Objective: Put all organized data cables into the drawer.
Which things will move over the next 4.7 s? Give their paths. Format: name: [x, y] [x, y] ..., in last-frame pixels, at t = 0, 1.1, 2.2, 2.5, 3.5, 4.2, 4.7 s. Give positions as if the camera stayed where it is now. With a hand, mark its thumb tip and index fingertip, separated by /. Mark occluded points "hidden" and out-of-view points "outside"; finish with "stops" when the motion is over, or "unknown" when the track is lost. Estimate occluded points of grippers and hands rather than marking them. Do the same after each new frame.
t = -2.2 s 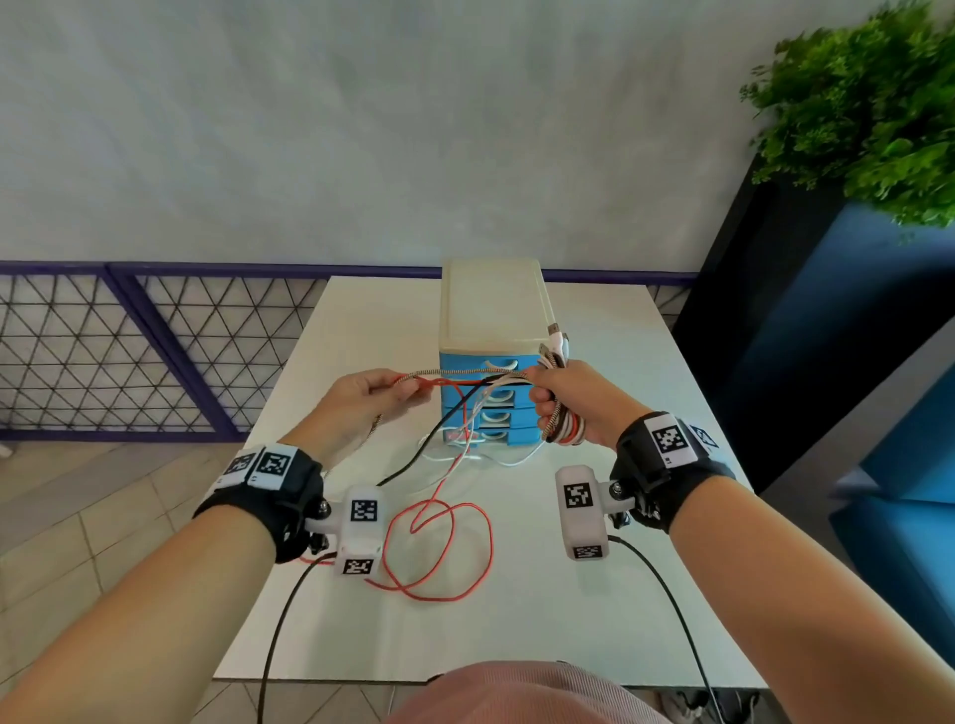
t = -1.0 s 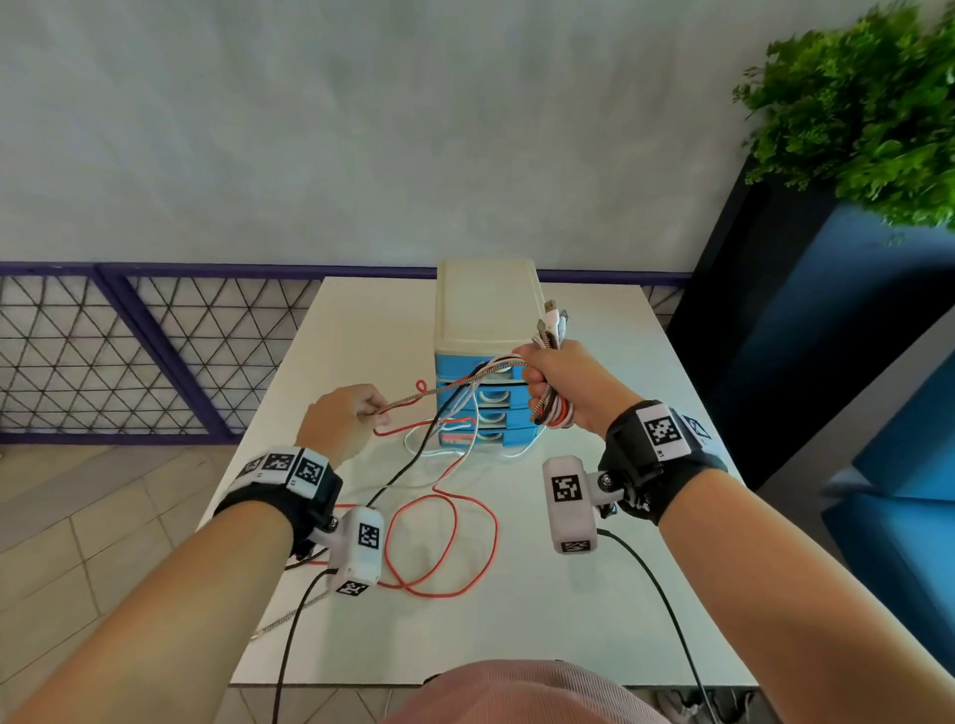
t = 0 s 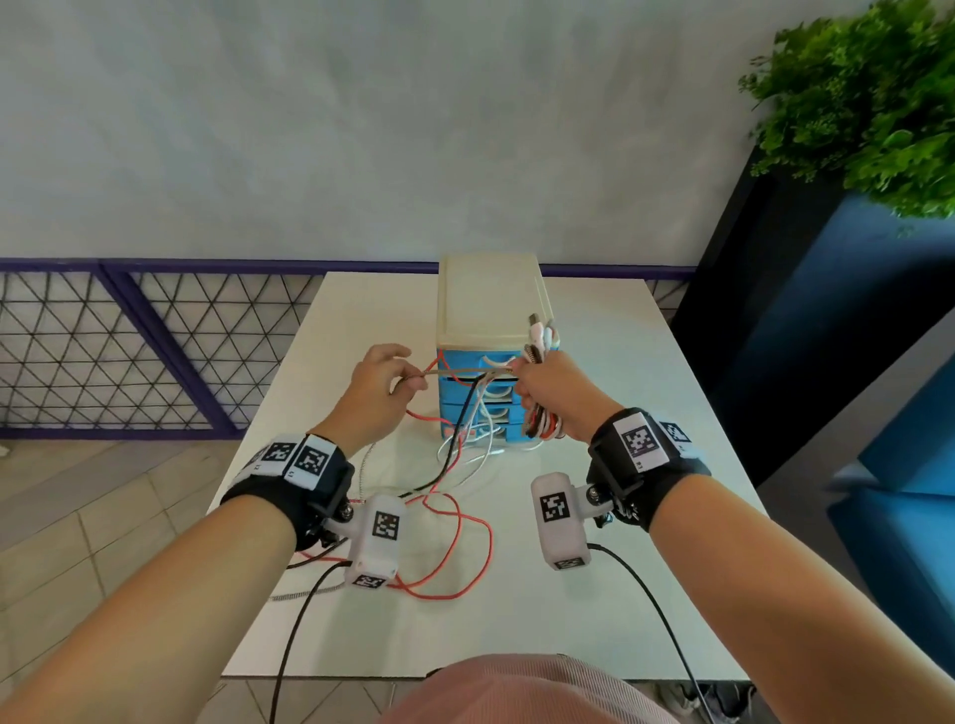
bundle of red, white and black data cables: [537, 391] [527, 397] [517, 383] [527, 381] [548, 354] [571, 317] [579, 324]
left hand: [414, 382]/[423, 387] [468, 363]/[456, 431] [497, 385]/[524, 420] [485, 383]/[483, 412] [465, 429]/[457, 446] [411, 430]/[411, 435] [341, 340]/[361, 371]
right hand: [514, 364]/[519, 375] [490, 379]/[472, 371] [500, 361]/[501, 387] [502, 346]/[496, 364] [538, 304]/[537, 315] [570, 266]/[574, 289] [587, 280]/[586, 298]

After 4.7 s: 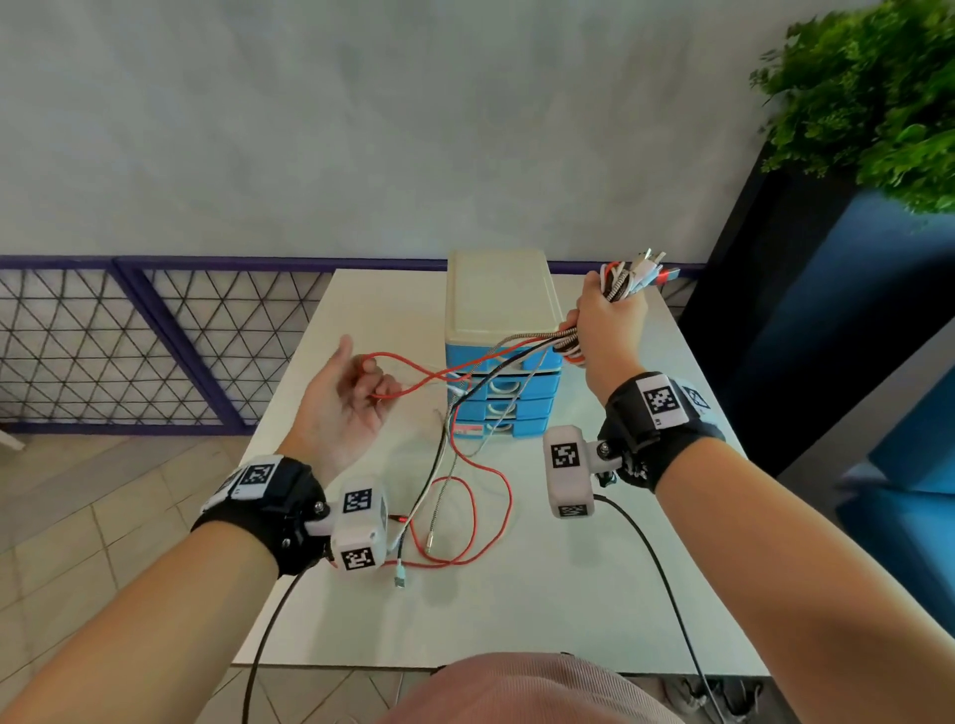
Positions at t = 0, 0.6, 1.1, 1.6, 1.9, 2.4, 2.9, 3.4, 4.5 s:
bundle of red, white and black data cables: [588, 319] [599, 313] [600, 310] [568, 318] [571, 323] [575, 317] [565, 319] [617, 295] [618, 293]
left hand: [352, 334]/[372, 365] [386, 453]/[407, 461] [390, 434]/[389, 464] [480, 440]/[447, 420] [408, 353]/[434, 371] [413, 475]/[420, 463] [445, 410]/[453, 408] [336, 492]/[346, 493] [354, 455]/[360, 478]
right hand: [596, 276]/[595, 293] [609, 271]/[608, 283] [612, 266]/[612, 280] [573, 271]/[575, 286] [575, 277]/[576, 290] [577, 271]/[580, 288] [545, 271]/[557, 292] [611, 245]/[621, 261] [620, 250]/[625, 261]

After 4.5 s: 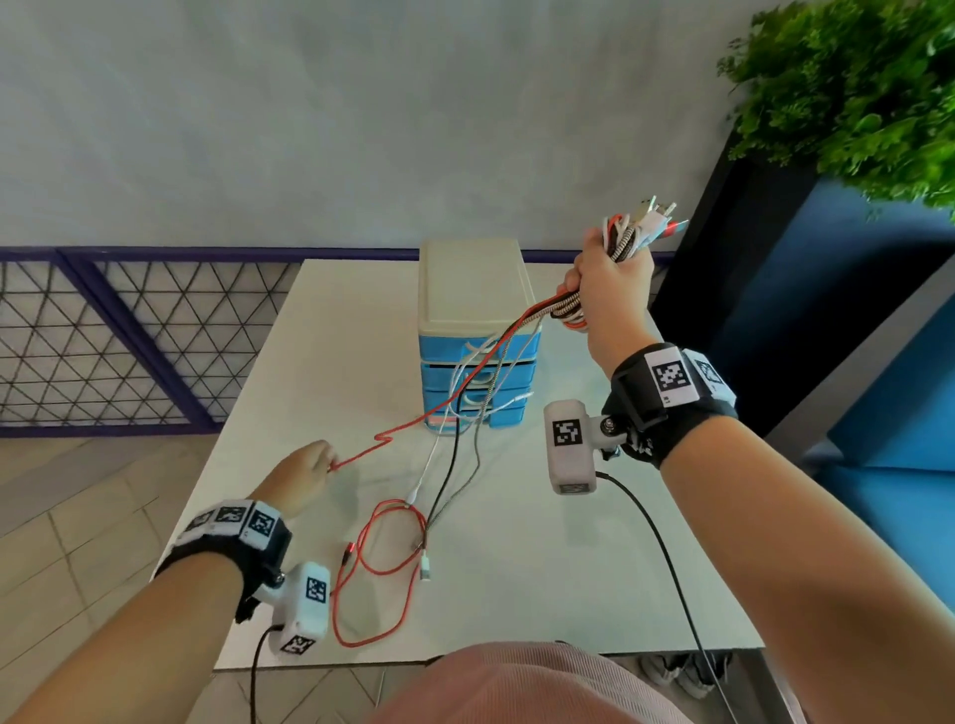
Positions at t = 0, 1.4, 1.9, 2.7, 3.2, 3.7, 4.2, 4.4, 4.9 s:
bundle of red, white and black data cables: [591, 281] [553, 315] [532, 342] [492, 379] [501, 405] [504, 404] [530, 375] [525, 375] [507, 372]
left hand: [327, 451]/[333, 474] [473, 374]/[461, 414] [458, 343]/[445, 376] [489, 367]/[465, 323] [473, 394]/[452, 363] [457, 368]/[438, 437] [423, 393]/[417, 422] [436, 370]/[436, 395] [495, 383]/[483, 381]
right hand: [592, 237]/[597, 248] [540, 271]/[550, 282] [500, 304]/[505, 314] [472, 337]/[440, 361] [451, 369]/[455, 398] [458, 403]/[459, 409] [497, 369]/[496, 363] [488, 344]/[498, 368] [481, 310]/[474, 355]

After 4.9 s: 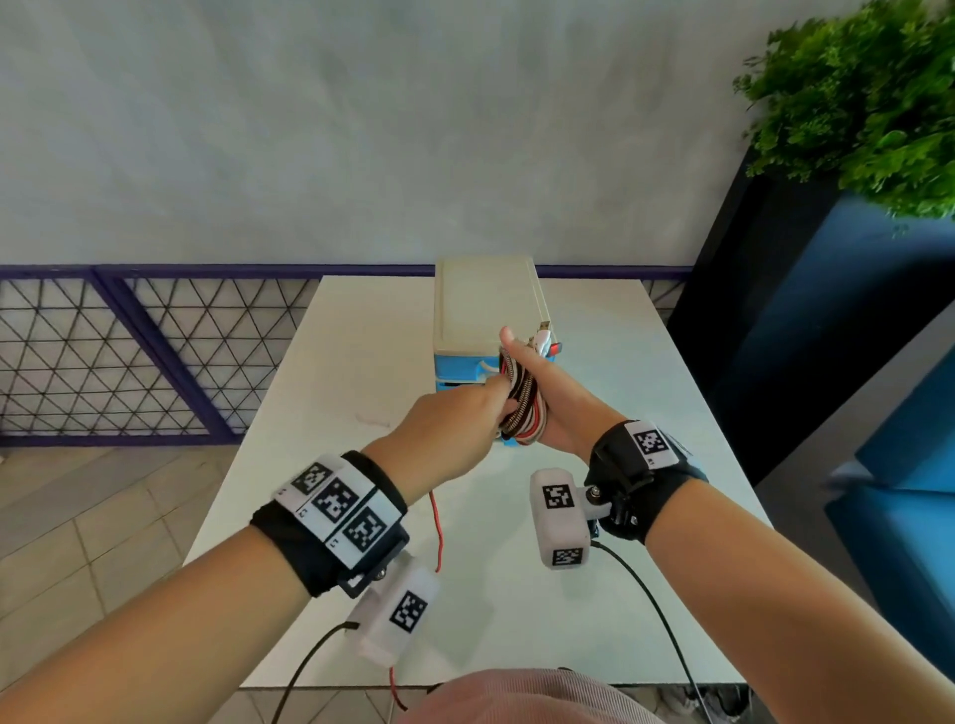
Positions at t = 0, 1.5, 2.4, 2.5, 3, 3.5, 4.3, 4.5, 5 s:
bundle of red, white and black data cables: [522, 394] [516, 423] [517, 398] [513, 401] [507, 408] [522, 384] [532, 390] [524, 407] [524, 397]
left hand: [510, 405]/[498, 403] [492, 440]/[475, 387] [438, 353]/[459, 384] [452, 355]/[467, 374] [501, 376]/[507, 380] [495, 375]/[494, 395] [498, 384]/[482, 382] [492, 392]/[469, 387] [498, 378]/[504, 390]
right hand: [496, 332]/[489, 376] [472, 399]/[465, 404] [488, 377]/[489, 379] [488, 372]/[491, 379] [490, 349]/[472, 384] [507, 368]/[514, 362] [496, 377]/[492, 375] [489, 402]/[486, 401] [495, 349]/[493, 374]

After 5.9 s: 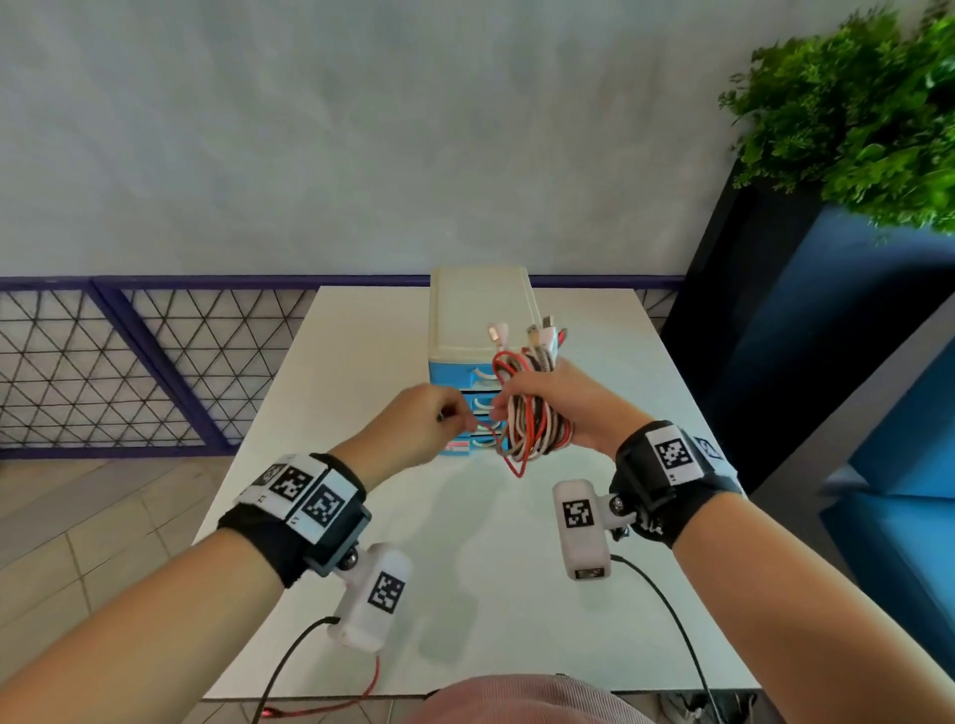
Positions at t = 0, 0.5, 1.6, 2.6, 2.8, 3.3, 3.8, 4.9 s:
bundle of red, white and black data cables: [528, 406] [541, 412] [543, 406] [522, 412] [523, 417] [540, 404] [511, 436] [471, 424]
left hand: [471, 420]/[472, 432] [441, 374]/[433, 409] [468, 437]/[473, 451] [517, 409]/[520, 425] [512, 414]/[514, 429] [470, 418]/[477, 420] [467, 414]/[457, 394] [463, 430]/[462, 396]
right hand: [502, 393]/[498, 396] [515, 399]/[516, 398] [514, 389]/[510, 393] [497, 353]/[481, 392] [485, 400]/[485, 400] [517, 387]/[509, 396] [485, 433]/[479, 436] [446, 470]/[475, 389]

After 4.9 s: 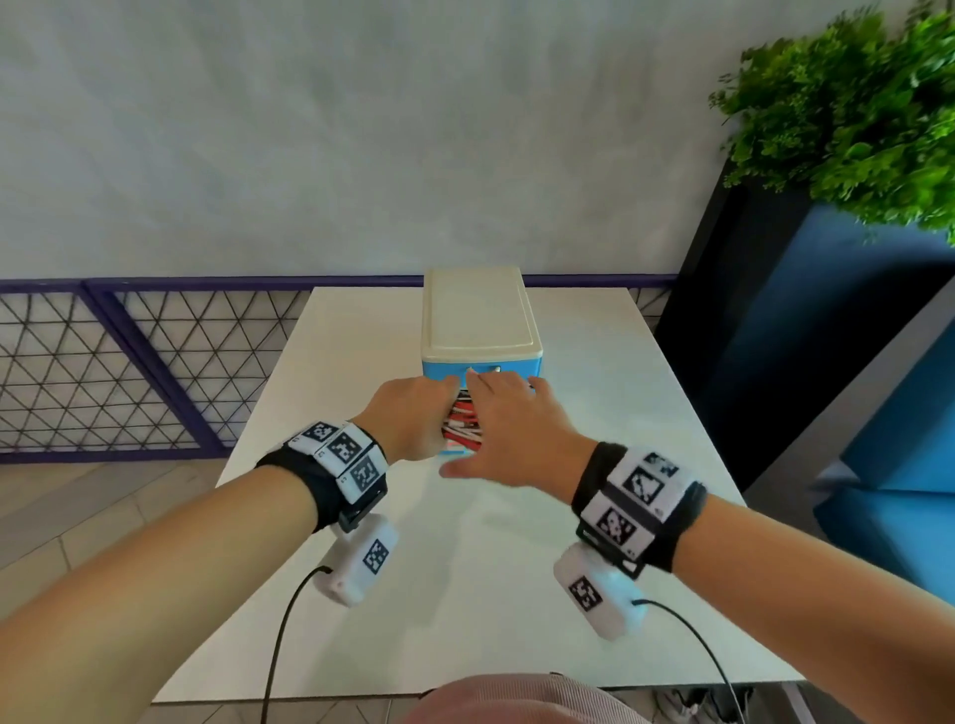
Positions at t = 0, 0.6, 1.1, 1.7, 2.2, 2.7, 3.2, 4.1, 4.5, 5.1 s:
bundle of red, white and black data cables: [464, 422] [465, 436] [475, 389] [484, 421] [472, 397] [500, 391] [496, 387] [472, 383] [491, 387] [478, 397]
blue plastic drawer with white handle: [482, 370] [482, 370] [482, 370] [482, 370] [479, 372] [476, 396] [481, 415] stops
left hand: [456, 428]/[455, 395] [453, 469]/[464, 449] [441, 347]/[451, 353] [440, 345]/[450, 350] [434, 340]/[449, 348] [454, 398]/[453, 358] [452, 433]/[455, 357] [460, 397]/[447, 370] [448, 392]/[440, 385] [442, 409]/[440, 404]
right hand: [439, 468]/[468, 387] [480, 446]/[474, 418] [506, 403]/[494, 380] [513, 435]/[504, 421] [494, 412]/[488, 398] [524, 426]/[507, 405] [555, 386]/[541, 370] [485, 413]/[508, 368] [431, 418]/[482, 370] [497, 426]/[471, 394]

